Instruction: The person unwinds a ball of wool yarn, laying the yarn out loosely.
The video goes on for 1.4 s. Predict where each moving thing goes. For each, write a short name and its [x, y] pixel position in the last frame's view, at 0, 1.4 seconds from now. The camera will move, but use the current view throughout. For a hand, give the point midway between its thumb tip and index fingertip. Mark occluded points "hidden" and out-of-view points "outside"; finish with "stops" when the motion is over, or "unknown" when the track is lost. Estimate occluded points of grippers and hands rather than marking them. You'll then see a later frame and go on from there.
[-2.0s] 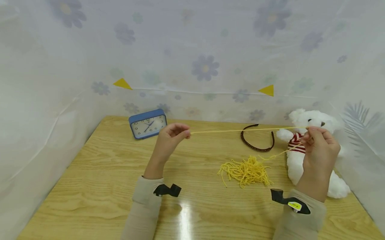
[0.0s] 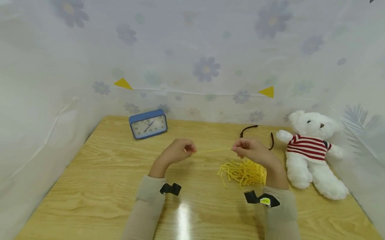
left hand: [196, 153] [168, 152]
right hand: [235, 150] [255, 146]

